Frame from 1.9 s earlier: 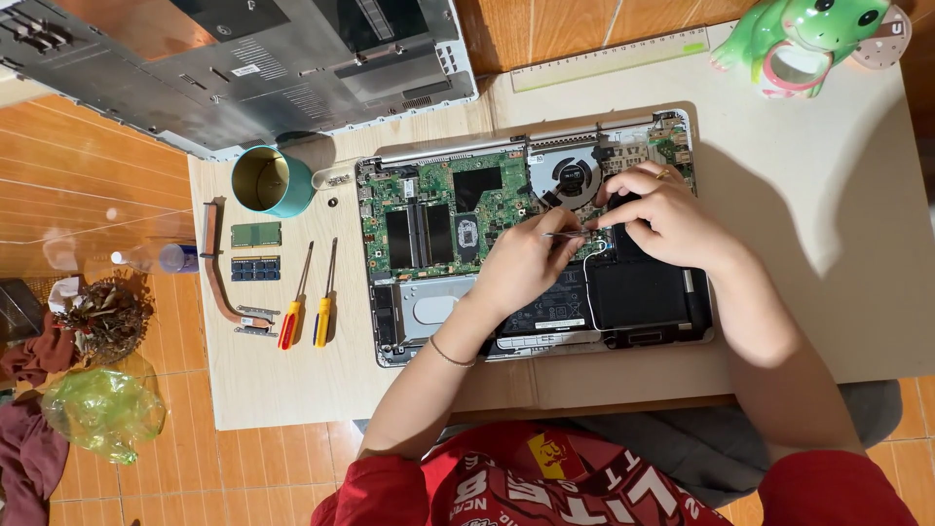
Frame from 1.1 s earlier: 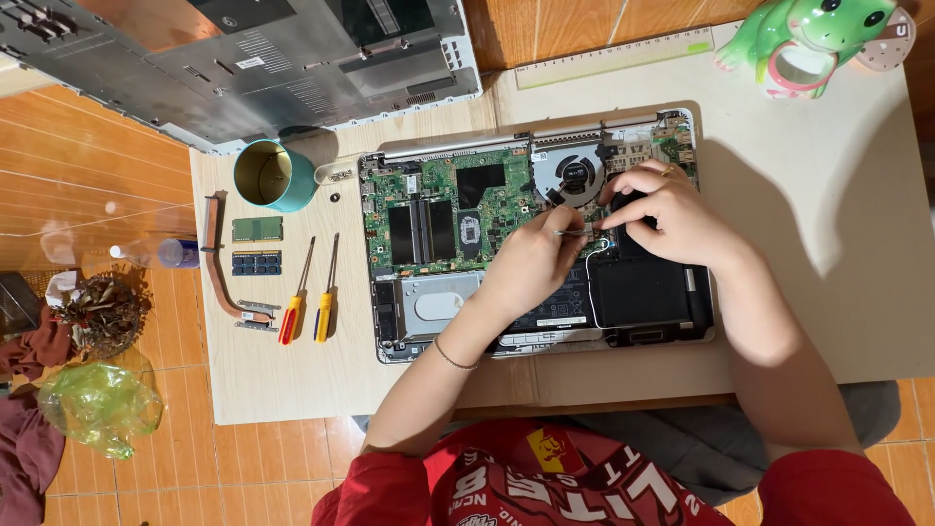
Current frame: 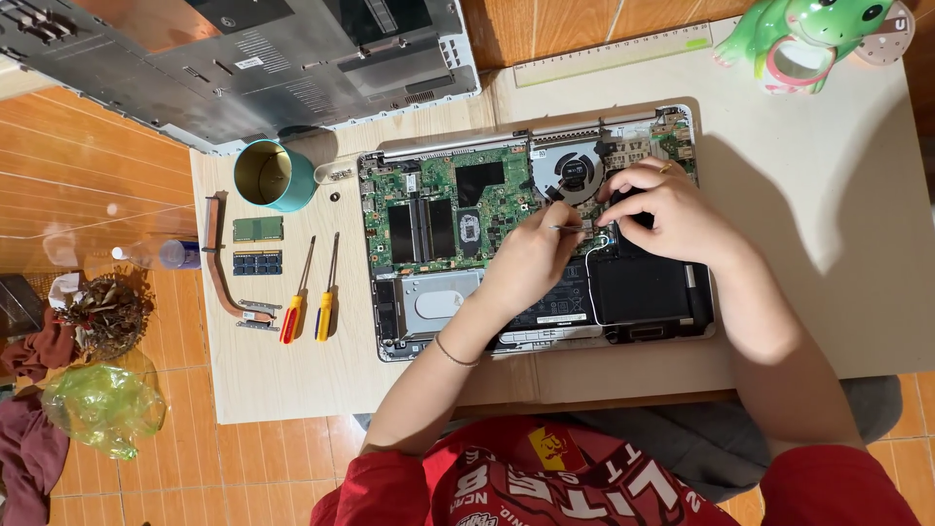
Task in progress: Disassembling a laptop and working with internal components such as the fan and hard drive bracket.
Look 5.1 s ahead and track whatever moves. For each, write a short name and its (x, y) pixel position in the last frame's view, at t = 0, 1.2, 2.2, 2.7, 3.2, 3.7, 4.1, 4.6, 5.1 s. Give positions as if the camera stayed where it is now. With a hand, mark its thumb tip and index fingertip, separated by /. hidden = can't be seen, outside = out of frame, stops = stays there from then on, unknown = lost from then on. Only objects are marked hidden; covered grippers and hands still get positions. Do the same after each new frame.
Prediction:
red and yellow screwdriver: (297, 294) (297, 294) (297, 294) (298, 296) (303, 290) (431, 308) (557, 307) (562, 224) hidden
metal tweezers: (565, 226) (553, 219) (498, 265) stops
left hand: (582, 236)/(568, 223) (579, 230)/(570, 221) (417, 263)/(412, 243) (330, 294)/(320, 276) (305, 288)/(300, 287) (444, 312)/(444, 306) (565, 314)/(555, 297) (543, 243)/(547, 236) (575, 242)/(574, 231)
right hand: (620, 222)/(603, 225) (603, 227)/(605, 219) (603, 226)/(611, 220) (615, 234)/(597, 228) (639, 219)/(604, 231) (632, 224)/(601, 231) stops

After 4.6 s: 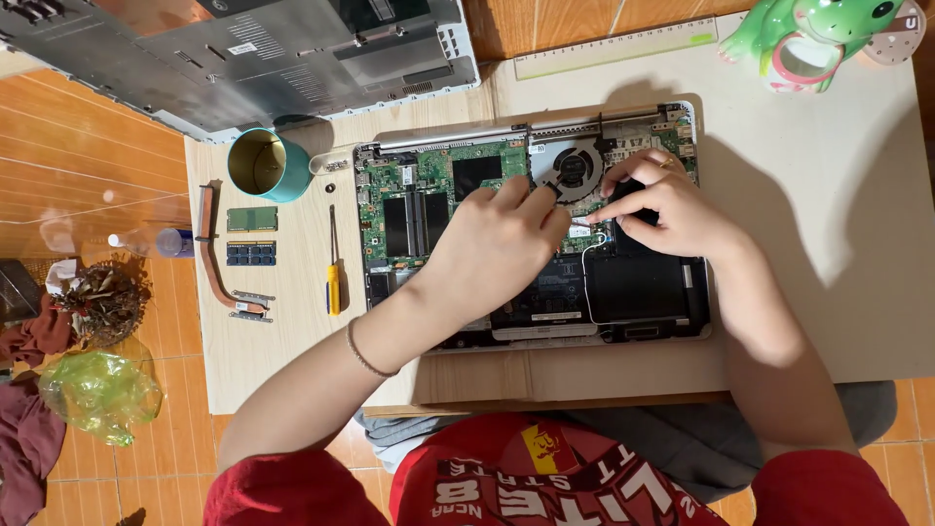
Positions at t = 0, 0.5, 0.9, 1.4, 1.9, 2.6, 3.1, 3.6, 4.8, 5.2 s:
red and yellow screwdriver: (555, 215) hidden hidden hidden hidden (308, 261) (315, 264) (315, 272) stops
metal tweezers: (491, 256) (491, 256) (491, 256) (491, 256) (491, 256) (491, 256) (491, 256) hidden (551, 234) (562, 221)
left hand: (537, 234)/(541, 227) (569, 234)/(568, 223) (605, 243)/(602, 231) (627, 245)/(636, 202) (599, 238)/(595, 235) (323, 260)/(321, 248) (314, 277)/(301, 274) (493, 277)/(496, 270) (571, 243)/(567, 230) (582, 228)/(574, 220)
right hand: (624, 225)/(592, 224) (626, 223)/(603, 221) (619, 223)/(611, 208) (618, 226)/(610, 204) (621, 223)/(609, 213) (632, 217)/(599, 218) stops

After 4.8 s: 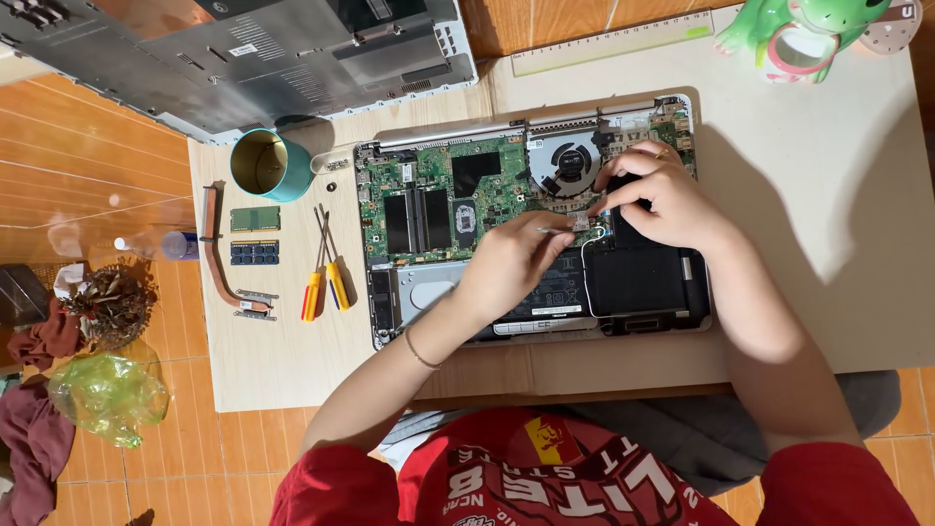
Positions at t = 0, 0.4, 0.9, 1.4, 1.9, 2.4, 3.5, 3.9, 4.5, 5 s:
open laptop: (532, 221) (532, 221) (532, 221) (532, 221) (532, 221) (532, 221) (532, 221) (532, 221) (538, 231) (546, 235)
metal tweezers: (552, 229) (563, 217) (554, 197) (492, 196) (177, 190) (186, 228) (287, 255) (285, 269) (269, 273) (269, 273)
left hand: (572, 239)/(568, 226) (583, 224)/(574, 216) (574, 212)/(570, 209) (503, 197)/(514, 196) (196, 175)/(210, 170) (223, 205)/(215, 200) (309, 286)/(307, 267) (329, 291)/(319, 266) (411, 309)/(396, 277) (420, 324)/(407, 295)
right hand: (622, 208)/(594, 215) (621, 209)/(596, 214) (625, 209)/(596, 214) (622, 212)/(598, 217) (619, 206)/(600, 207) (618, 207)/(601, 206) (619, 197)/(605, 192) (689, 146)/(685, 122) (687, 135)/(699, 96) (683, 137)/(692, 102)

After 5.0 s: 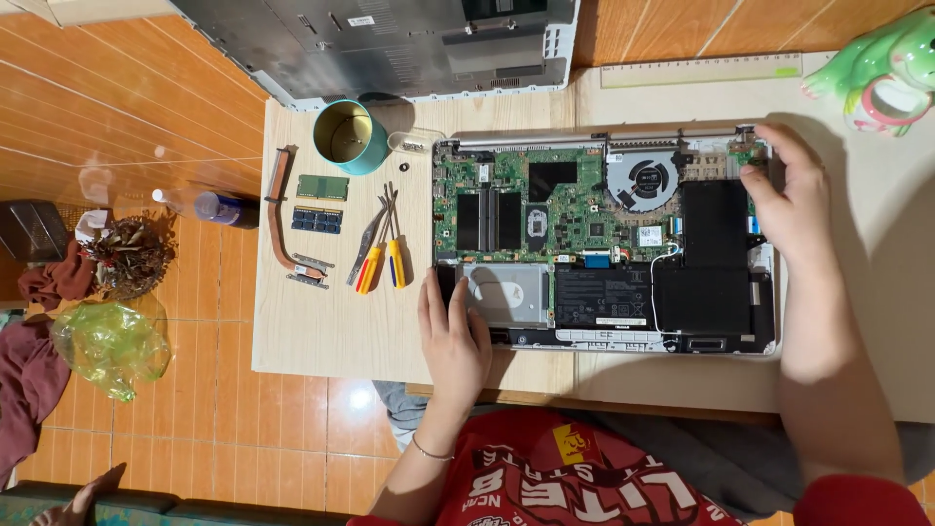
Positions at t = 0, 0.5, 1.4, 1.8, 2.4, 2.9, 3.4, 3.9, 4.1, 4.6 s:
open laptop: (605, 241) (599, 241) (601, 240) (598, 231) (598, 231) (603, 225) (609, 186) stops
left hand: (468, 312)/(461, 281) (470, 317)/(468, 285) (474, 323)/(468, 292) (330, 214)/(307, 197) (458, 284)/(456, 259) (504, 340)/(495, 273) (512, 300)/(498, 233) (387, 259)/(377, 230) (369, 265)/(365, 254) (361, 266)/(353, 245)
right hand: (743, 168)/(758, 136) (696, 188)/(702, 151) (713, 211)/(734, 171) (455, 419)/(449, 400) (565, 404)/(560, 363) (663, 339)/(706, 271) (670, 301)/(707, 227) (691, 283)/(721, 204) (658, 209)/(682, 153) (666, 183)/(680, 163)

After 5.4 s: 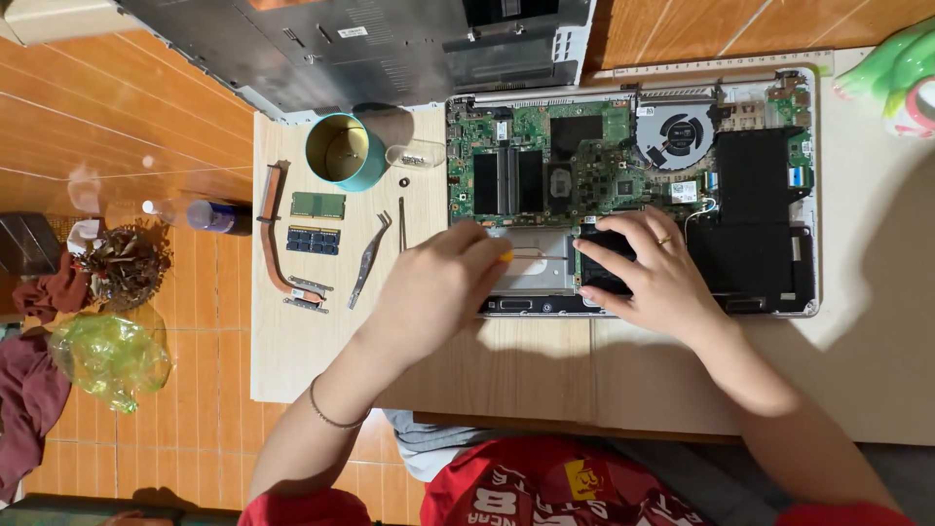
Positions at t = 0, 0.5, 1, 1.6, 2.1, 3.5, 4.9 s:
red and yellow screwdriver: (508, 256) (531, 215) (549, 213) hidden hidden hidden hidden
left hand: (499, 264)/(499, 250) (529, 246)/(537, 222) (533, 239)/(541, 227) (600, 220)/(593, 228) (579, 238)/(595, 202) (592, 212)/(590, 210) (596, 231)/(606, 215)

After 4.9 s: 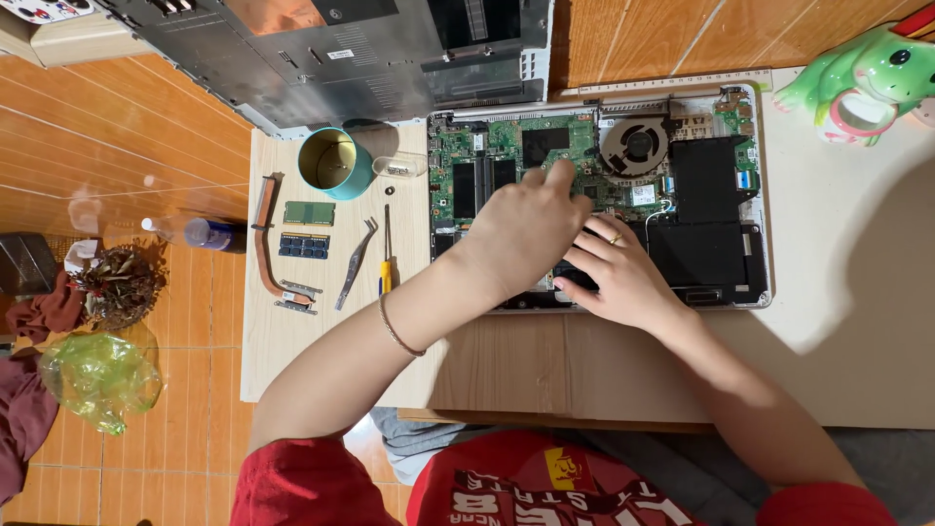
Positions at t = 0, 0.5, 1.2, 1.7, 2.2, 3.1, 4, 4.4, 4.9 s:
red and yellow screwdriver: hidden hidden (441, 242) (416, 278) stops
metal tweezers: (355, 262) (355, 262) (355, 262) (355, 262) (350, 256) (519, 325) (510, 241) (501, 239) (490, 231)
left hand: (559, 229)/(568, 214) (537, 224)/(535, 225) (437, 229)/(429, 232) (418, 288)/(409, 291) (352, 265)/(343, 264) (542, 333)/(546, 319) (534, 241)/(525, 232) (533, 241)/(525, 232) (520, 234)/(517, 232)
right hand: (559, 283)/(556, 250) (559, 281)/(558, 244) (557, 280)/(549, 241) (556, 276)/(544, 242) (550, 280)/(549, 228) (551, 323)/(569, 317) (558, 275)/(544, 249) stops

